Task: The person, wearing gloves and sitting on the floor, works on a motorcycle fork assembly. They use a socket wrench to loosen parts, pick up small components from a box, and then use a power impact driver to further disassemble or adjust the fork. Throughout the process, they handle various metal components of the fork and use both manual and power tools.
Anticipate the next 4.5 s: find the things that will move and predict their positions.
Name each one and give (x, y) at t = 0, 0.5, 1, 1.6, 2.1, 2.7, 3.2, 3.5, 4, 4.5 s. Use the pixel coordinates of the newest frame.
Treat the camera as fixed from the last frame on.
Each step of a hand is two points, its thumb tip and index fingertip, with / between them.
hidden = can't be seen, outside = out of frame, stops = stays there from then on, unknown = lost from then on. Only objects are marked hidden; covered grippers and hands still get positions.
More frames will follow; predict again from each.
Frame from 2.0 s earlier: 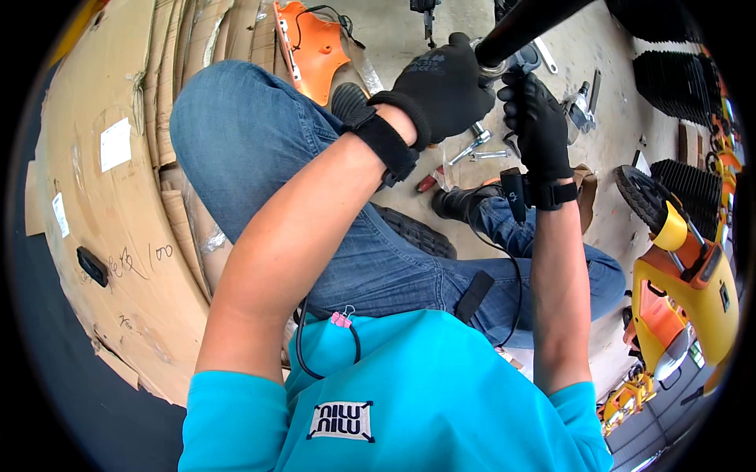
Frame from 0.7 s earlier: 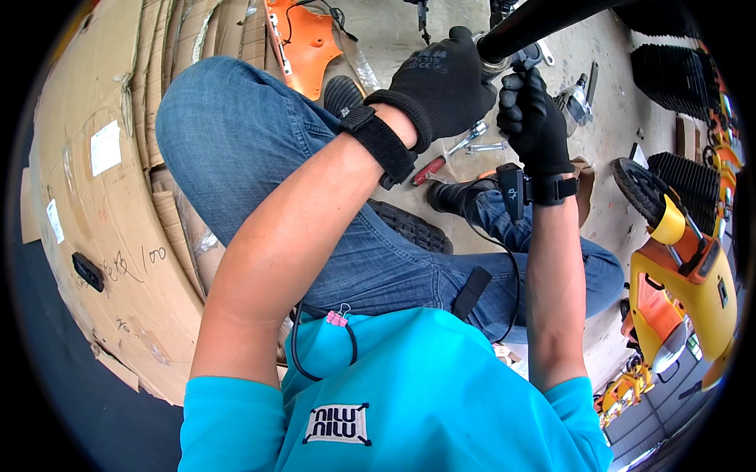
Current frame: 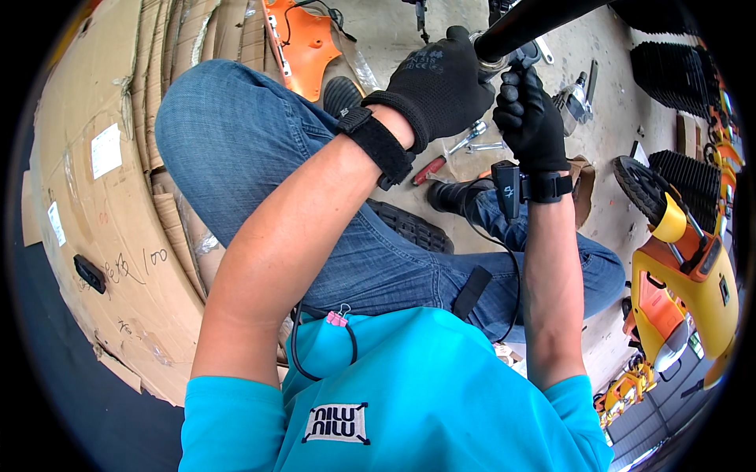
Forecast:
motorcycle front fork assembly: (494, 46) (493, 47) (491, 46) (474, 50) (447, 33) (431, 34) (407, 28) (400, 25) stops
left hand: (482, 90)/(455, 56) (481, 89)/(454, 53) (483, 88)/(453, 54) (487, 88)/(473, 60) (461, 72)/(448, 46) (442, 64)/(435, 59) (420, 60)/(413, 41) (418, 58)/(407, 48) stops
right hand: (530, 75)/(509, 80) (532, 77)/(511, 78) (530, 81)/(509, 77) (478, 126)/(467, 122) (450, 133)/(436, 137) (471, 178)/(467, 177) (450, 231)/(452, 220) (455, 227)/(458, 210) (451, 224)/(449, 207) (447, 222)/(449, 205)

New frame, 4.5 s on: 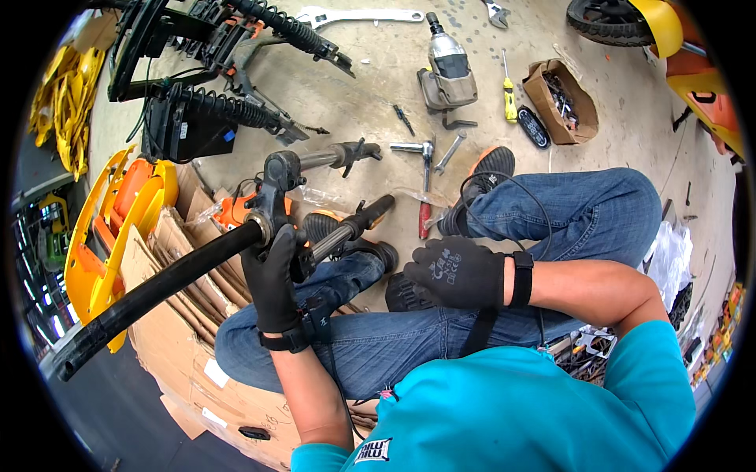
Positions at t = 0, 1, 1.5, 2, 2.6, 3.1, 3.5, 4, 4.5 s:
motorcycle front fork assembly: (261, 228) (262, 226) (262, 226) (262, 227) (263, 225) (267, 223) (274, 218) (277, 220) (260, 232)
left hand: (285, 229)/(283, 223) (285, 228)/(280, 219) (285, 228)/(280, 218) (286, 226)/(280, 217) (287, 227)/(283, 218) (293, 227)/(285, 215) (304, 231)/(295, 214) (320, 237)/(311, 226) (298, 233)/(303, 230)
right hand: (428, 288)/(421, 274) (430, 284)/(423, 272) (431, 282)/(423, 272) (432, 282)/(421, 271) (430, 283)/(426, 270) (386, 166)/(391, 187) (372, 131)/(347, 156) (372, 132)/(349, 153) (340, 129)/(338, 155)

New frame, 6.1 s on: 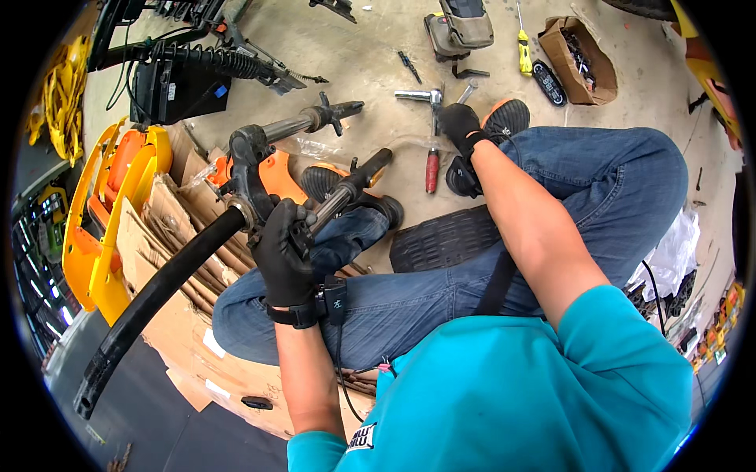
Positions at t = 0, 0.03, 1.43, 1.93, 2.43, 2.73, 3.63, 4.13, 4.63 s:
motorcycle front fork assembly: (242, 212) (243, 211) (262, 200) (258, 191) (276, 174) stops
cordless impact driver: (463, 24) (463, 24) (459, 17) outside (617, 233) (569, 256) (489, 170) (439, 150) (443, 153)
black impact socket: hidden hidden outside outside outside (616, 60) (434, 52) (361, 73) (372, 75)
left hand: (295, 214)/(300, 208) (294, 212)/(299, 206) (306, 198)/(302, 191) (303, 190)/(299, 190) (307, 180)/(303, 180) (312, 181)/(297, 172) stops
right hand: (436, 115)/(442, 117) (437, 112)/(443, 115) (434, 28)/(442, 17) outside (639, 196)/(560, 133) (624, 225)/(573, 195) (534, 167)/(481, 141) (460, 136)/(428, 125) (470, 143)/(439, 134)

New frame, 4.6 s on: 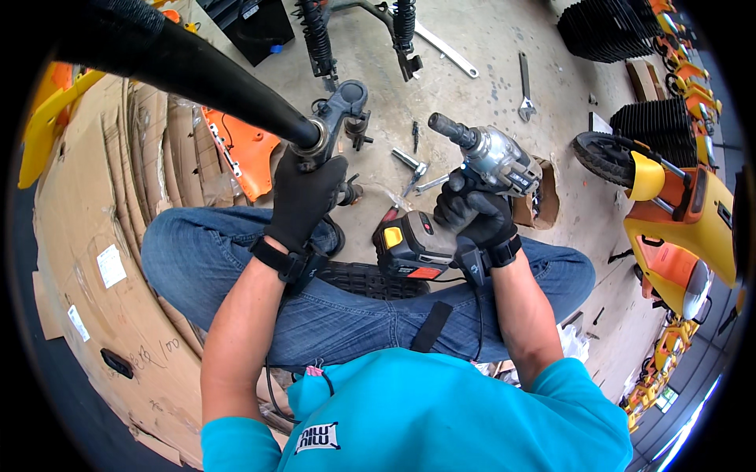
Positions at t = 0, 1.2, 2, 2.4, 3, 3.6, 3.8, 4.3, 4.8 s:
motorcycle front fork assembly: (312, 136) (302, 135) (313, 133) (321, 132) (275, 133) (304, 137) (306, 135) (306, 135) (299, 136)
cordless impact driver: (475, 189) (445, 186) (424, 197) (419, 198) (442, 183) (478, 221) (485, 225) (474, 213) (436, 192)
black impact socket: (443, 124) (394, 137) (367, 162) (363, 164) (326, 150) (341, 157) stops
left hand: (343, 163)/(336, 150) (333, 163)/(330, 160) (343, 162)/(345, 153) (349, 163)/(350, 154) (311, 153)/(315, 145) (329, 162)/(334, 150) (334, 161)/(339, 150) (332, 159)/(336, 149) (326, 161)/(333, 153)
right hand: (477, 197)/(456, 184) (434, 200)/(417, 177) (412, 214)/(395, 189) (406, 214)/(389, 193) (436, 200)/(414, 180) (491, 248)/(453, 225) (499, 255)/(460, 230) (474, 244)/(443, 209) (417, 213)/(405, 191)

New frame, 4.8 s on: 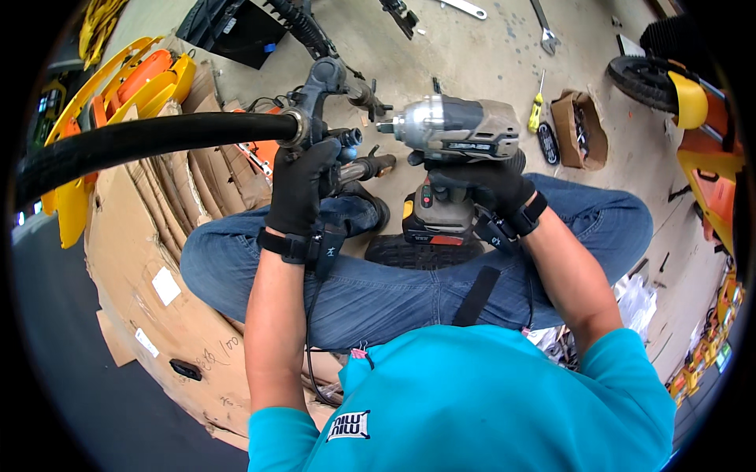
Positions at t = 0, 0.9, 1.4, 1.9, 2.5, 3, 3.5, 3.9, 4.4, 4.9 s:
cordless impact driver: (455, 147) (441, 152) (439, 157) (439, 155) (439, 160) (434, 159) (434, 158) (431, 161) (425, 161) (440, 152)
black impact socket: (350, 137) (359, 138) (358, 141) (359, 141) (356, 144) (354, 140) (355, 138) (354, 141) (354, 145) (366, 131)
right hand: (437, 175)/(423, 154) (425, 179)/(412, 165) (425, 185)/(413, 167) (423, 183)/(411, 167) (427, 190)/(417, 162) (417, 187)/(404, 172) (414, 192)/(402, 173) (418, 192)/(407, 172) (419, 197)/(408, 175) (425, 181)/(412, 164)

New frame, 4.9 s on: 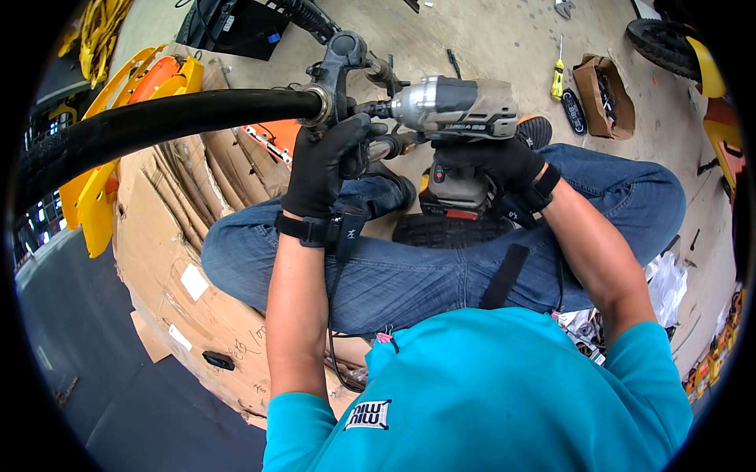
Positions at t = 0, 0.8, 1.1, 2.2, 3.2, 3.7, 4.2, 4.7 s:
motorcycle front fork assembly: (319, 105) (311, 109) (306, 112) (317, 110) stops
cordless impact driver: (458, 125) (460, 132) (446, 129) (475, 129) (487, 138) (477, 128) (472, 118) (472, 117)
black impact socket: (378, 110) (391, 116) (382, 115) (461, 105) (496, 118) (459, 107) (424, 87) (423, 90)
left hand: (356, 122)/(364, 114) (350, 123)/(352, 110) (347, 129)/(346, 115) (353, 125)/(358, 111) stops
right hand: (445, 157)/(431, 139) (444, 151)/(428, 140) (431, 147)/(424, 142) (500, 136)/(458, 134) (512, 145)/(465, 141) (494, 137)/(458, 139) (473, 122)/(456, 122) (473, 123)/(455, 126)

